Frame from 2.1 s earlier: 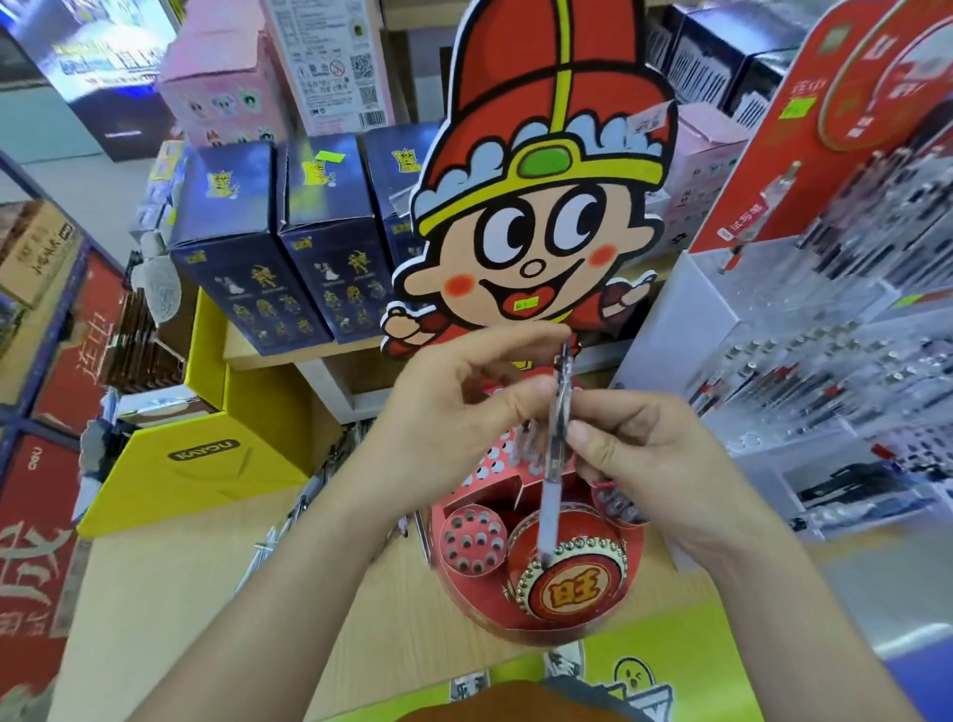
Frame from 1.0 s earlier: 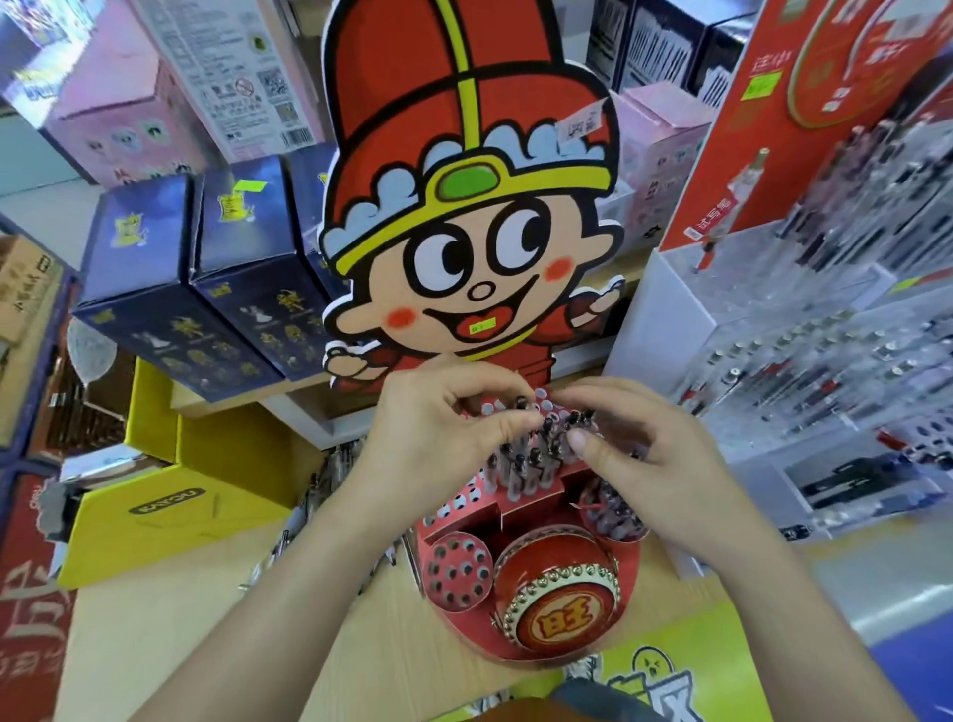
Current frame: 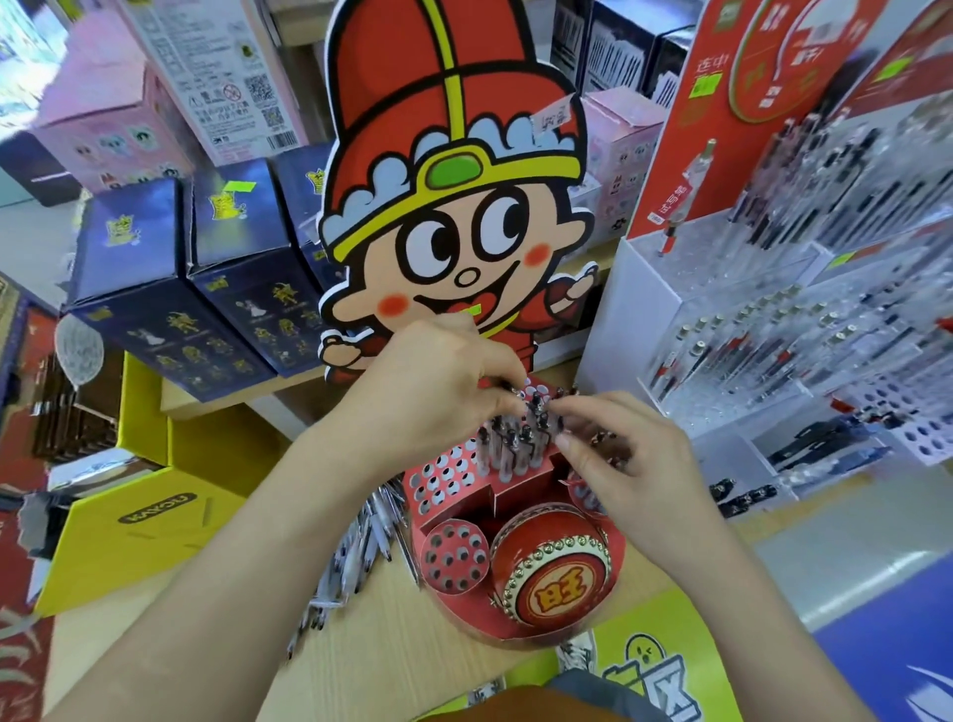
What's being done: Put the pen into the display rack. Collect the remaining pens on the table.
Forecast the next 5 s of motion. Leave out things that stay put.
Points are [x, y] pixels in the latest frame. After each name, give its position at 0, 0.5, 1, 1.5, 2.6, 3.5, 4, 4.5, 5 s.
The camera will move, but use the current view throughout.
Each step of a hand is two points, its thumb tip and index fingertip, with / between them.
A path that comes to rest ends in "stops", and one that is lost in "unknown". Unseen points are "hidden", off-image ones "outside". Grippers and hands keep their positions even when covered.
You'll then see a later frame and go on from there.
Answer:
bunch of assorted pens: [343, 573] [343, 573] [343, 573] [343, 573] [343, 573] [89, 638] [25, 674] [65, 660] [66, 715]
left hand: [529, 403]/[525, 384] [521, 398]/[522, 390] [513, 401]/[515, 392] [522, 395]/[524, 375] [283, 666]/[209, 586] [257, 630]/[246, 624] [262, 674]/[242, 648] [248, 613]/[257, 615] [236, 625]/[260, 655]
right hand: [559, 440]/[544, 407] [558, 428]/[548, 409] [538, 397]/[524, 388] [532, 397]/[528, 395] [341, 587]/[356, 539] [283, 611]/[298, 619] [228, 598]/[238, 603] [274, 571]/[279, 571] [261, 570]/[267, 577]

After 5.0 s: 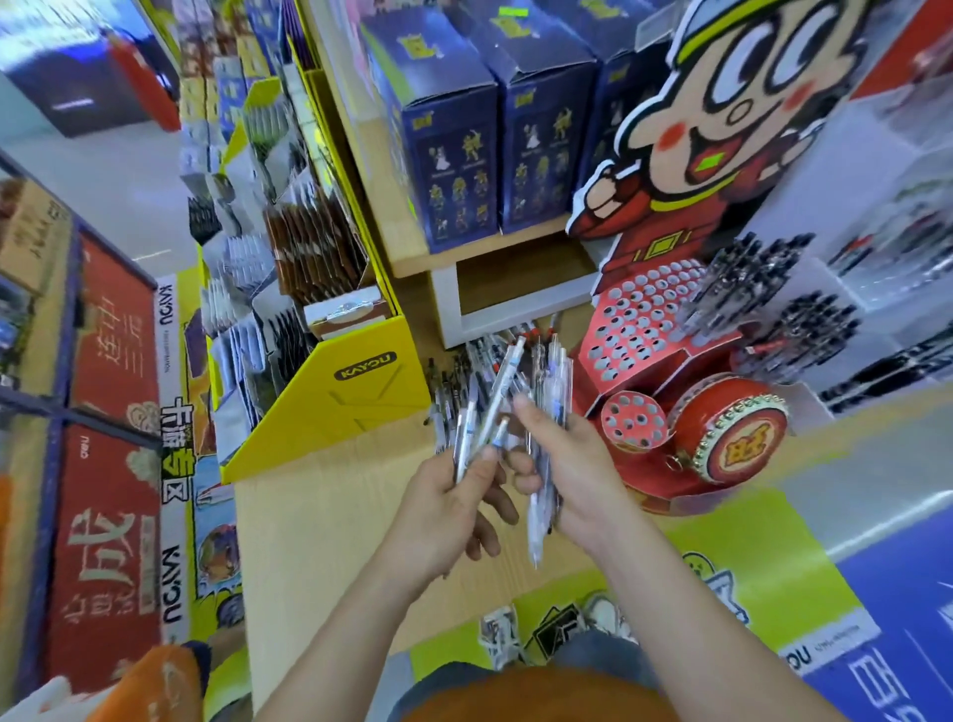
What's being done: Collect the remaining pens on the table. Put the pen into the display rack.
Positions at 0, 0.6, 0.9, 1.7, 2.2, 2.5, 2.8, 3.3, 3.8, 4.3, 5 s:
bunch of assorted pens: [524, 432] [742, 402] [939, 428] outside outside outside outside outside outside outside outside
left hand: [494, 447]/[510, 478] [739, 469]/[747, 440] outside outside outside outside outside outside outside outside outside
right hand: [506, 404]/[505, 414] [767, 413]/[711, 421] outside outside outside outside outside outside outside outside outside

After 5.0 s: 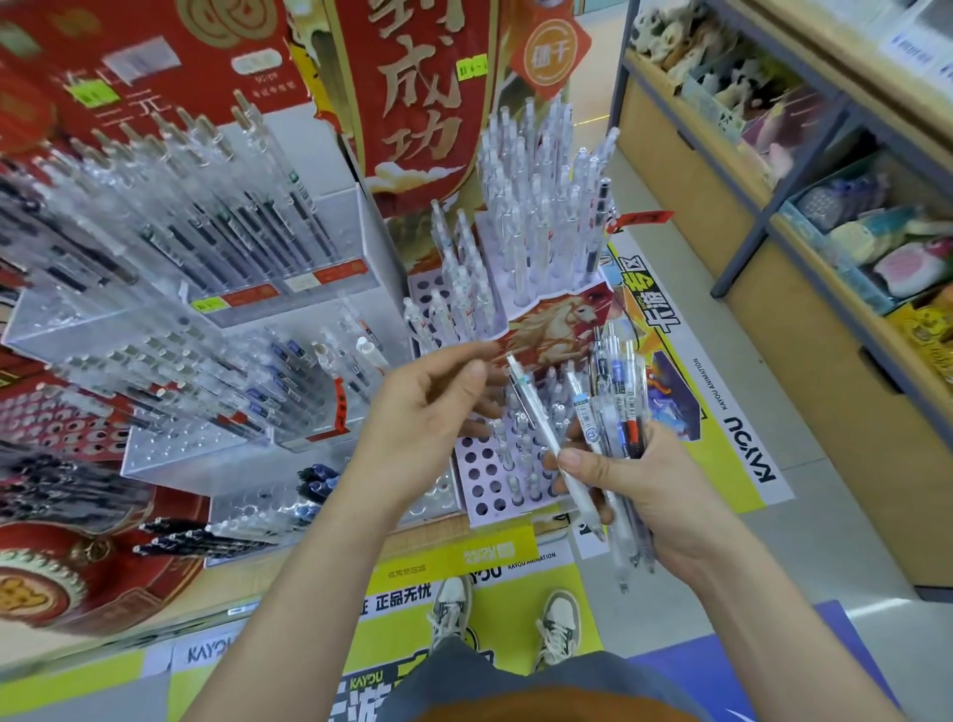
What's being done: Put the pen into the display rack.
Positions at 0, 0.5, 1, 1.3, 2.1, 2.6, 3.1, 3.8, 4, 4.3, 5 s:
bunch of assorted pens: [614, 439] [648, 432] [651, 447] [643, 448] [565, 457] [548, 442] [600, 406] [585, 395] [588, 396] [597, 399] [614, 414]
white pen with blue label: [554, 444] [448, 427] [493, 469] [505, 466] hidden hidden hidden hidden hidden hidden hidden
white pen with blue label: hidden hidden hidden hidden [543, 515] [538, 506] [439, 383] [482, 412] [483, 411] [497, 423] [506, 419]
white pen with blue label: hidden hidden hidden hidden hidden hidden hidden [567, 446] [575, 447] [586, 448] [579, 450]
left hand: [486, 372]/[501, 350] [412, 387]/[412, 365] [474, 446]/[485, 433] [494, 459]/[504, 445] [472, 435]/[493, 424] [468, 447]/[472, 432] [415, 363]/[418, 346] [467, 384]/[468, 365] [461, 383]/[464, 365] [474, 415]/[487, 393] [485, 405]/[504, 391]
right hand: [558, 461]/[561, 446] [597, 422]/[585, 415] [602, 425]/[591, 409] [596, 425]/[585, 410] [529, 461]/[514, 452] [506, 466]/[499, 472] [558, 419]/[550, 418] [547, 417]/[538, 415] [551, 417]/[543, 416] [562, 413]/[556, 416] [569, 426]/[566, 421]

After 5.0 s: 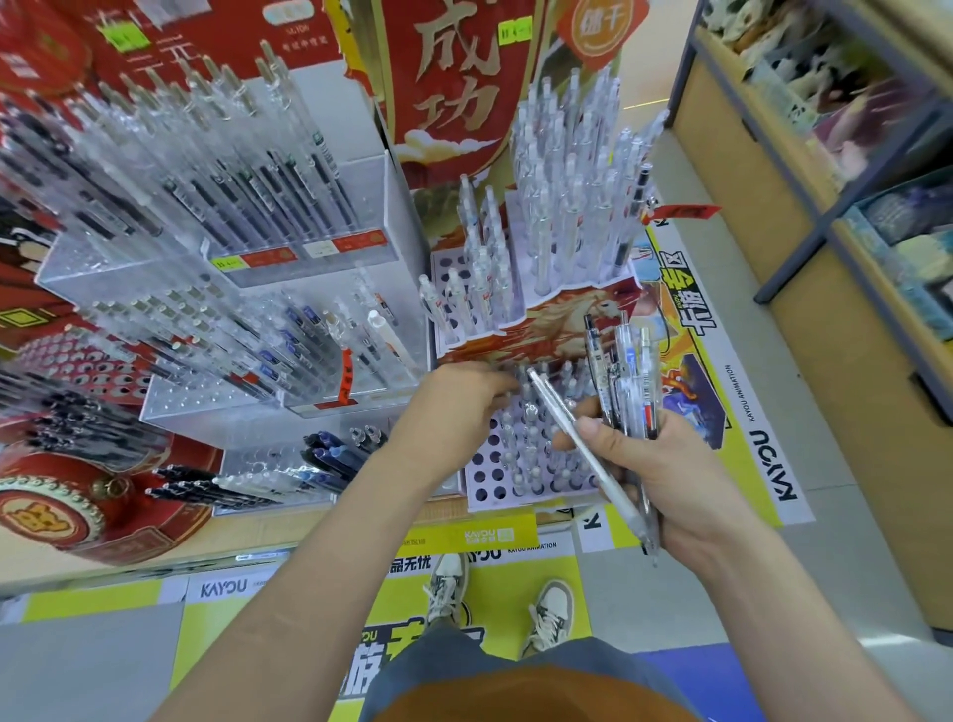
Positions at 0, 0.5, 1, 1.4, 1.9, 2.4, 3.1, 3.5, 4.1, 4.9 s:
bunch of assorted pens: [625, 417] [598, 431] [574, 419] [559, 452] [595, 488] [615, 515] [519, 491] [363, 435] [163, 427] outside
white pen with blue label: [584, 450] [555, 463] [432, 457] [444, 477] [483, 480] [504, 489] hidden hidden hidden hidden
clear pen with grey grip and black top: hidden hidden hidden [537, 447] [560, 476] [573, 494] [467, 488] [240, 467] outside outside
left hand: [495, 392]/[516, 379] [497, 390]/[517, 373] [421, 434]/[407, 428] [447, 461]/[432, 450] [487, 479]/[485, 459] [507, 484]/[500, 465] [389, 426]/[418, 400] [178, 369]/[213, 369] outside outside
right hand: [576, 424]/[575, 418] [548, 438]/[537, 428] [535, 426]/[514, 432] [527, 443]/[516, 433] [567, 462]/[556, 451] [583, 481]/[573, 461] [474, 482]/[471, 468] [299, 450]/[322, 463] [104, 450]/[142, 453] outside

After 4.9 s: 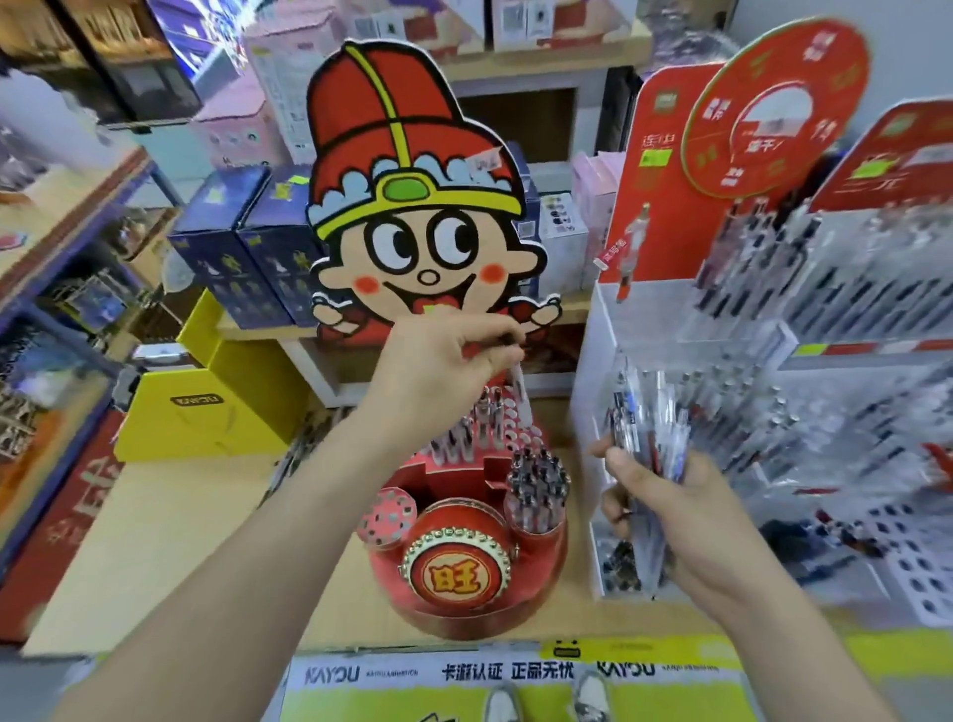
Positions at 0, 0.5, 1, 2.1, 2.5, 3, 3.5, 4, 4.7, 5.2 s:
bunch of assorted pens: [649, 462] [635, 464] [632, 474] [563, 439] [528, 445] [502, 448] [490, 451] [495, 462] [492, 450] [552, 480]
clear pen with grey grip and black top: [520, 390] [522, 415] [523, 420] hidden hidden hidden hidden hidden hidden hidden
clear pen with grey grip and black top: hidden hidden [611, 487] [353, 362] [357, 423] [371, 417] [403, 428] [410, 426] [406, 424] hidden
clear pen with blue label: hidden hidden hidden hidden hidden [474, 408] [466, 419] [470, 436] [464, 415] [499, 451]
pen with orange-red band: hidden hidden hidden hidden hidden hidden hidden [490, 428] [491, 414] [538, 441]
left hand: [515, 348]/[523, 339] [530, 392]/[533, 392] [535, 396]/[536, 394] [281, 307]/[280, 285] [337, 397]/[335, 380] [343, 385]/[345, 370] [405, 413]/[394, 398] [409, 408]/[400, 389] [415, 416]/[403, 395] [471, 396]/[482, 384]
right hand: [604, 454]/[591, 458] [590, 455]/[580, 451] [603, 442]/[571, 441] [523, 405]/[498, 420] [497, 413]/[469, 431] [469, 429]/[441, 448] [460, 440]/[429, 427] [464, 450]/[429, 439] [469, 438]/[441, 441] [509, 459]/[483, 471]

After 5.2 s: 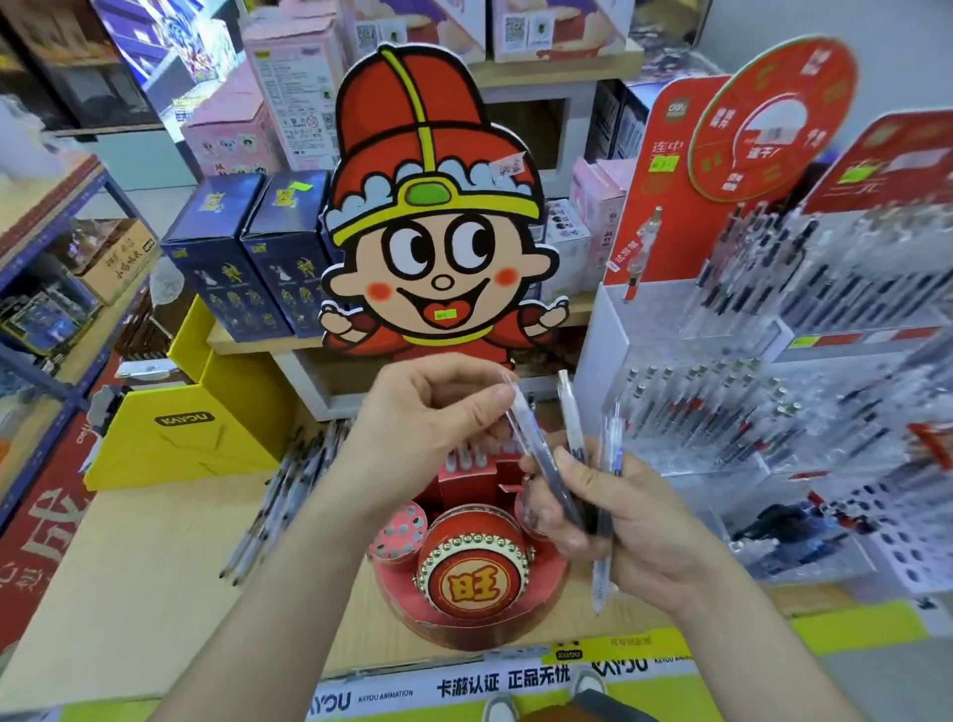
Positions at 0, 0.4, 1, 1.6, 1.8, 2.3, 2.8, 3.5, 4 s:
bunch of assorted pens: [593, 476] [767, 488] outside outside outside outside outside outside outside
clear pen with blue label: [539, 451] [694, 449] outside [867, 425] [853, 428] [843, 432] hidden hidden hidden
pen with orange-red band: [575, 439] [744, 442] [891, 436] outside outside outside outside outside [849, 315]
left hand: [512, 397]/[518, 386] [663, 376]/[669, 365] outside [870, 403]/[856, 393] [863, 408]/[838, 409] [847, 420]/[833, 408] outside outside [832, 257]/[819, 248]
right hand: [547, 458]/[521, 473] [714, 462]/[685, 485] outside outside/[952, 432] outside/[938, 427] outside/[949, 423] outside outside outside/[913, 406]

